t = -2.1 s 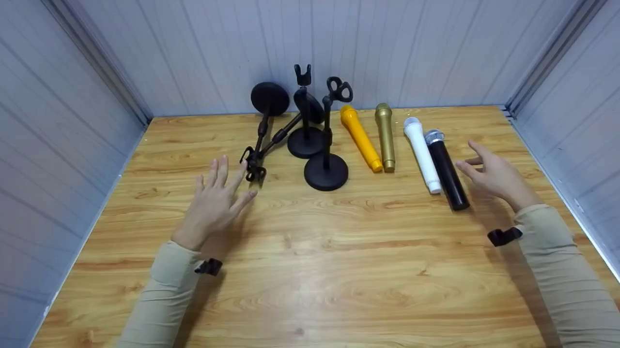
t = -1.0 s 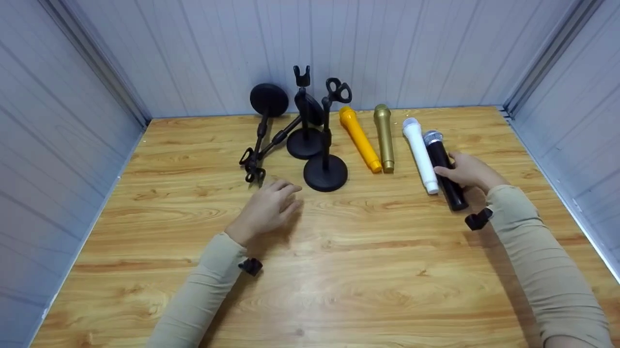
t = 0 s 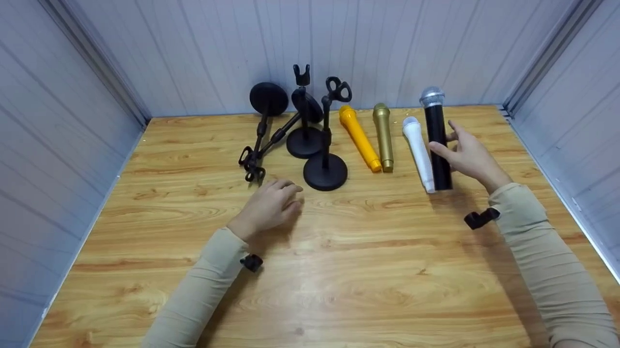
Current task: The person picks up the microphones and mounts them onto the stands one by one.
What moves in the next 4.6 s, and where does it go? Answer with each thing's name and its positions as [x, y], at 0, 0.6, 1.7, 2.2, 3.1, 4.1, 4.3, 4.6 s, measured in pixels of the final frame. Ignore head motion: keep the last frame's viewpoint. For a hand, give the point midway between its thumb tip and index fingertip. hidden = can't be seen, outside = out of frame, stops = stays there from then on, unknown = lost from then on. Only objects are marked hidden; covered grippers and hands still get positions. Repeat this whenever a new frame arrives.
black microphone with silver mesh head: [437, 140] [416, 124] [382, 141] [386, 138] [388, 139] [389, 135] [388, 120] [386, 101]
black round-base microphone stand: [325, 147] [325, 147] [325, 147] [325, 147] [326, 147] [334, 164] stops
left hand: [298, 195] [300, 193] [312, 179] [322, 163] [325, 159] [332, 183] [333, 185] [336, 188]
right hand: [437, 129] [410, 125] [376, 146] [379, 143] [382, 145] [383, 141] [381, 126] [378, 106]

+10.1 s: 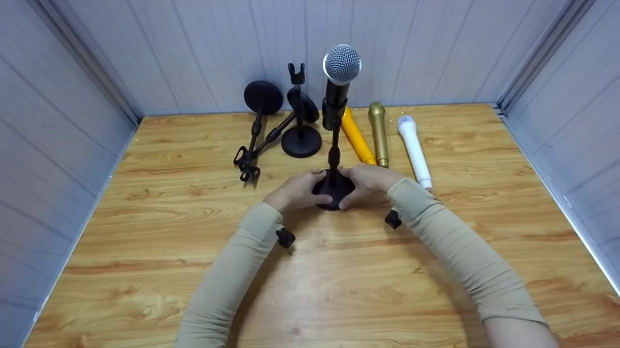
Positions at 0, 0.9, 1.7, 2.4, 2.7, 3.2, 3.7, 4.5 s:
left hand: [327, 183] [342, 141] [341, 140] [341, 140] [340, 140] [340, 136] [337, 140] [335, 140]

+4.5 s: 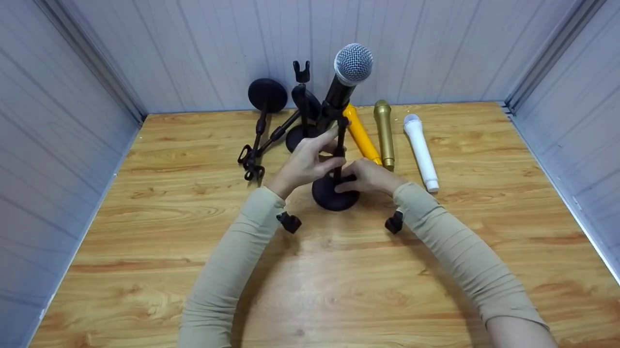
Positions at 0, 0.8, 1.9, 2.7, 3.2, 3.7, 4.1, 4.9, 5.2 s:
black microphone with silver mesh head: [339, 92] [339, 93] [337, 93] [336, 91] [336, 91] [336, 98] [337, 90] [341, 73] [343, 73]
left hand: [343, 141] [343, 143] [342, 143] [343, 138] [343, 140] [345, 140] [346, 138] [348, 120] [349, 120]
right hand: [333, 188] [338, 189] [320, 176] [336, 180] [341, 184] stops

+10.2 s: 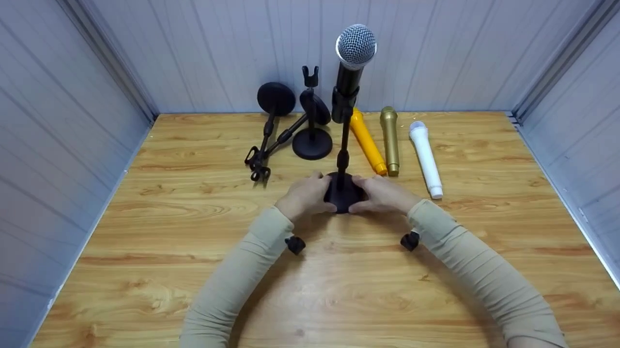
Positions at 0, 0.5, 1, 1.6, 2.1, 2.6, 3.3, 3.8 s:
black microphone with silver mesh head: [349, 77] [348, 78] [353, 71] [360, 46] [365, 38] stops
black round-base microphone stand: [343, 160] [343, 161] [346, 154] [352, 129] [355, 121] stops
left hand: [331, 192] [331, 193] [335, 184] [341, 162] [344, 153] [344, 152] [343, 152] [331, 147]
right hand: [345, 194] [347, 197] [351, 190] [355, 163] [358, 155] [358, 154] [367, 148] [402, 134]

